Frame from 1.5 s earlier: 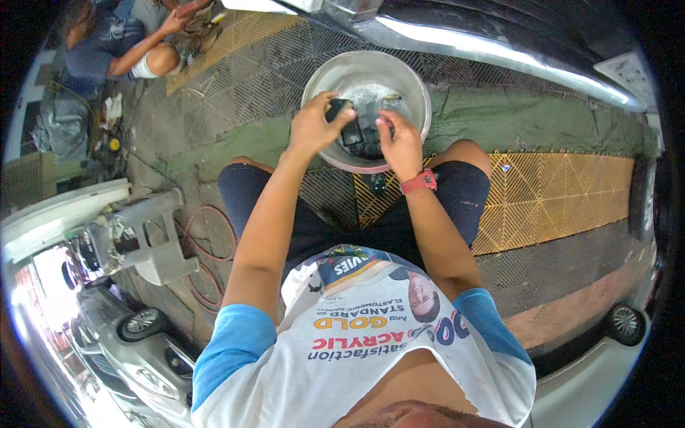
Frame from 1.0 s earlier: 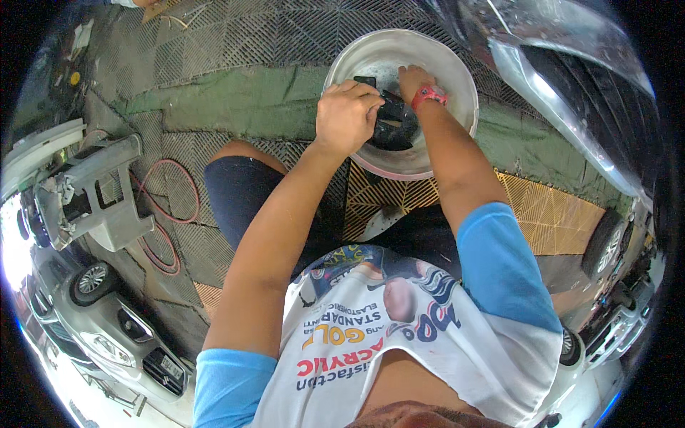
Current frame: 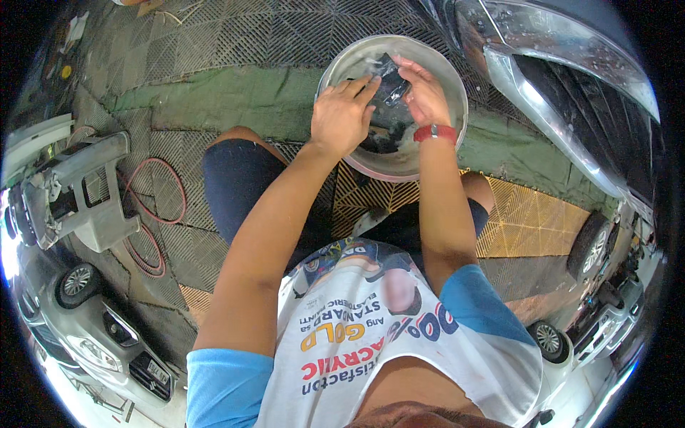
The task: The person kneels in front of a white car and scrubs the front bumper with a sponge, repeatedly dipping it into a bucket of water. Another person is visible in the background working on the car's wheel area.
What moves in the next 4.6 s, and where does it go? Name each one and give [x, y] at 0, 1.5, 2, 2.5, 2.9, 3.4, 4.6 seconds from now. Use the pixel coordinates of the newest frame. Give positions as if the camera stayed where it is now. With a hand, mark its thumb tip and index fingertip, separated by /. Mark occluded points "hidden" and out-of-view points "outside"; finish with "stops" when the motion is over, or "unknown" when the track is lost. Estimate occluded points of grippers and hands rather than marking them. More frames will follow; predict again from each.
yellow-green sponge: hidden [401, 89] [388, 95] [388, 93] hidden hidden hidden
left hand: [374, 108]/[378, 82] [380, 105]/[375, 87] [374, 110]/[379, 104] [360, 117]/[364, 110] [369, 116]/[390, 95] [383, 123]/[382, 113] [381, 120]/[375, 112]
right hand: [400, 71]/[393, 63] [421, 87]/[418, 84] [397, 92]/[392, 90] [393, 82]/[383, 79] unknown

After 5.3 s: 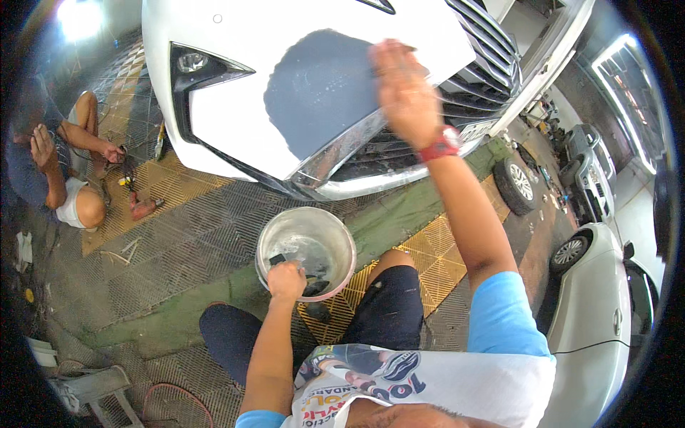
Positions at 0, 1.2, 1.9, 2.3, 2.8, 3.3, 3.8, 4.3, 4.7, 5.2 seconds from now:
black sanding block: [277, 261] [285, 135] [426, 65] [366, 49] [323, 87] [288, 123] [300, 224] [291, 245] [289, 250] [289, 251]
dark gray cloth: [315, 285] [315, 285] [315, 285] [315, 285] [315, 285] [315, 285] [315, 285] [315, 285] [315, 285] [309, 270]
left hand: [304, 270]/[297, 267] [305, 161]/[308, 126] [421, 108]/[431, 74] [387, 93]/[383, 47] [346, 9]/outside [302, 128]/[269, 110] [307, 229]/[297, 207] [290, 256]/[284, 240] stops
right hand: [374, 86]/[369, 53] [301, 271]/[310, 274] [307, 274]/[315, 275] [306, 274]/[314, 272] [309, 272]/[317, 269] [311, 272]/[320, 270] [314, 272]/[323, 268] [302, 256]/[303, 257] [302, 283]/[303, 282] [298, 253]/[296, 250]

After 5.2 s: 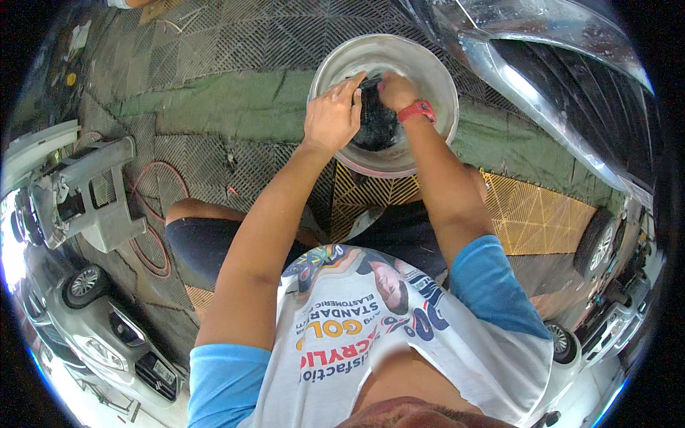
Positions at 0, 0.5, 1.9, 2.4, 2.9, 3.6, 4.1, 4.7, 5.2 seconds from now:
black sanding block: [364, 85] [368, 83] hidden hidden hidden [385, 98] outside hidden hidden
dark gray cloth: [376, 120] [376, 133] [392, 113] [365, 119] hidden hidden hidden hidden hidden
left hand: [357, 93]/[363, 73] [360, 95]/[363, 68] [368, 103]/[379, 85] [364, 99]/[369, 72] [363, 99]/[373, 83] [369, 75]/[370, 65] unknown
right hand: [381, 90]/[382, 84] [381, 122]/[386, 120] [426, 82]/[413, 74] [398, 52]/[434, 52] unknown

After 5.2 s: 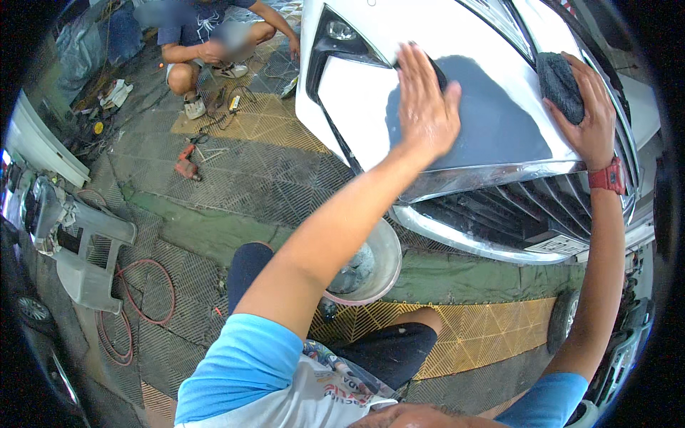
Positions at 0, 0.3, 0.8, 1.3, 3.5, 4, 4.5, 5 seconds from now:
black sanding block: [430, 73] [452, 96] [468, 102] [360, 96] [372, 155] [381, 125] [332, 89] [348, 95]
dark gray cloth: [560, 86] [552, 85] [489, 28] [527, 67] hidden [541, 70] [536, 64] [554, 74]
left hand: [455, 87]/[413, 49] [482, 124]/[458, 74] [493, 134]/[475, 84] [379, 99]/[355, 75] [387, 160]/[366, 131] [397, 150]/[379, 110] [364, 94]/[339, 75] [368, 99]/[342, 80]
right hand: [557, 96]/[567, 63] [555, 95]/[559, 71] [500, 41]/[484, 7] [530, 72]/[518, 37] unknown

